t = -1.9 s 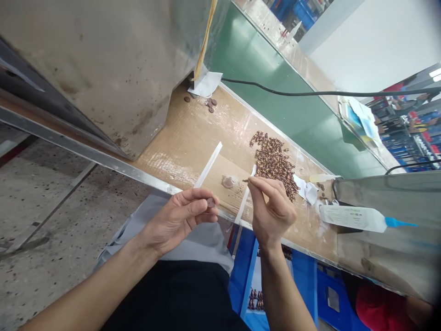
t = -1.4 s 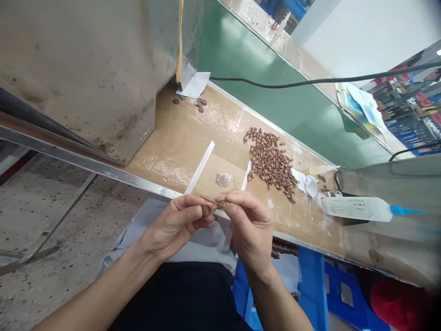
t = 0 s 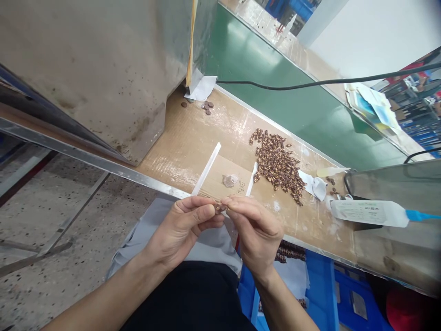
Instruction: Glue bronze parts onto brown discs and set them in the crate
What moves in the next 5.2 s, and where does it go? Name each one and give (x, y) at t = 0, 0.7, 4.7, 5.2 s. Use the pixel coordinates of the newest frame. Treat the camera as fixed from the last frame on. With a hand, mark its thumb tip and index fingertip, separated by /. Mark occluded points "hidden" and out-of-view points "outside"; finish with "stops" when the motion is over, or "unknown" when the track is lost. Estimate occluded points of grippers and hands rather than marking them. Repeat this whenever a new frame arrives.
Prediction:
brown disc: (217, 210) (234, 210) hidden hidden
small bronze part: (223, 208) (242, 210) hidden hidden
left hand: (218, 208)/(215, 205) (235, 209)/(229, 206) unknown
right hand: (230, 211)/(228, 209) (242, 214)/(245, 212) (280, 202)/(278, 199) (285, 200)/(279, 196)

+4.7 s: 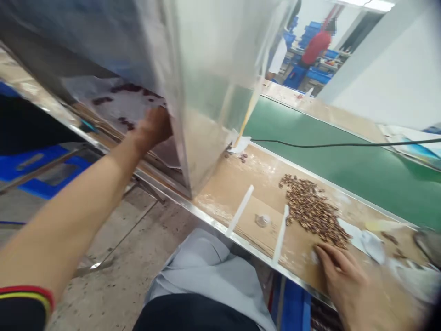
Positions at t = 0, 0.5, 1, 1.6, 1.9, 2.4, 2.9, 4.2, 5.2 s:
brown disc: hidden hidden hidden (258, 252) (261, 261) (258, 260) (249, 249) (247, 245) (253, 238)
small bronze part: hidden hidden (301, 244) (263, 250) (285, 245) (289, 225) (268, 217) stops
right hand: (320, 250)/(318, 247) (326, 249)/(318, 244) (306, 246)/(302, 244) (266, 251)/(263, 247) (288, 247)/(286, 243) (296, 231)/(292, 225) (277, 220)/(268, 217) (278, 219)/(270, 216) (279, 220)/(274, 217)

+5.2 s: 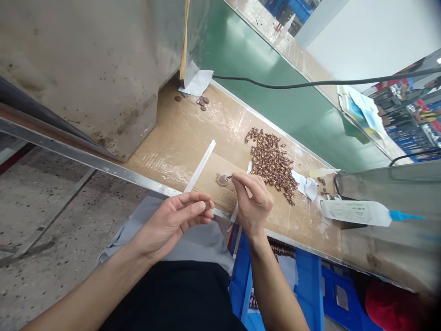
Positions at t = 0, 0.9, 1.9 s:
small bronze part: (229, 177) (220, 203) (217, 207)
right hand: (240, 180)/(234, 178) (226, 206)/(227, 201) (225, 209)/(223, 209)

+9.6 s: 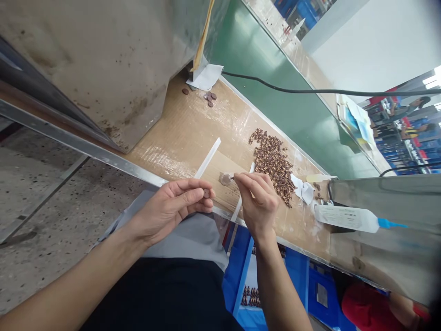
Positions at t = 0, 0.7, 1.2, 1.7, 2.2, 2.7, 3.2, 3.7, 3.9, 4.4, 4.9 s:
brown disc: (207, 193) (208, 194) (213, 195) (219, 200) (219, 202) (220, 204) (222, 204) (226, 201) (229, 200) (231, 208) (234, 210)
small bronze part: (232, 178) (232, 178) (255, 184) (232, 196) (228, 199) (228, 202) (229, 203) (232, 201) (236, 200) (240, 205) (243, 208)
left hand: (207, 193)/(210, 190) (208, 195)/(210, 189) (214, 195)/(213, 192) (219, 200)/(215, 196) (219, 202)/(215, 197) (221, 203)/(216, 198) (224, 203)/(218, 201) (230, 202)/(221, 199) (230, 200)/(224, 196) (225, 213)/(230, 219) (227, 217)/(234, 225)
right hand: (241, 180)/(233, 177) (241, 181)/(232, 178) (260, 187)/(259, 184) (236, 200)/(237, 196) (233, 202)/(235, 197) (233, 205)/(235, 203) (235, 207)/(237, 207) (236, 208)/(240, 205) (240, 207)/(245, 203) (245, 210)/(248, 208) (247, 215)/(252, 214)

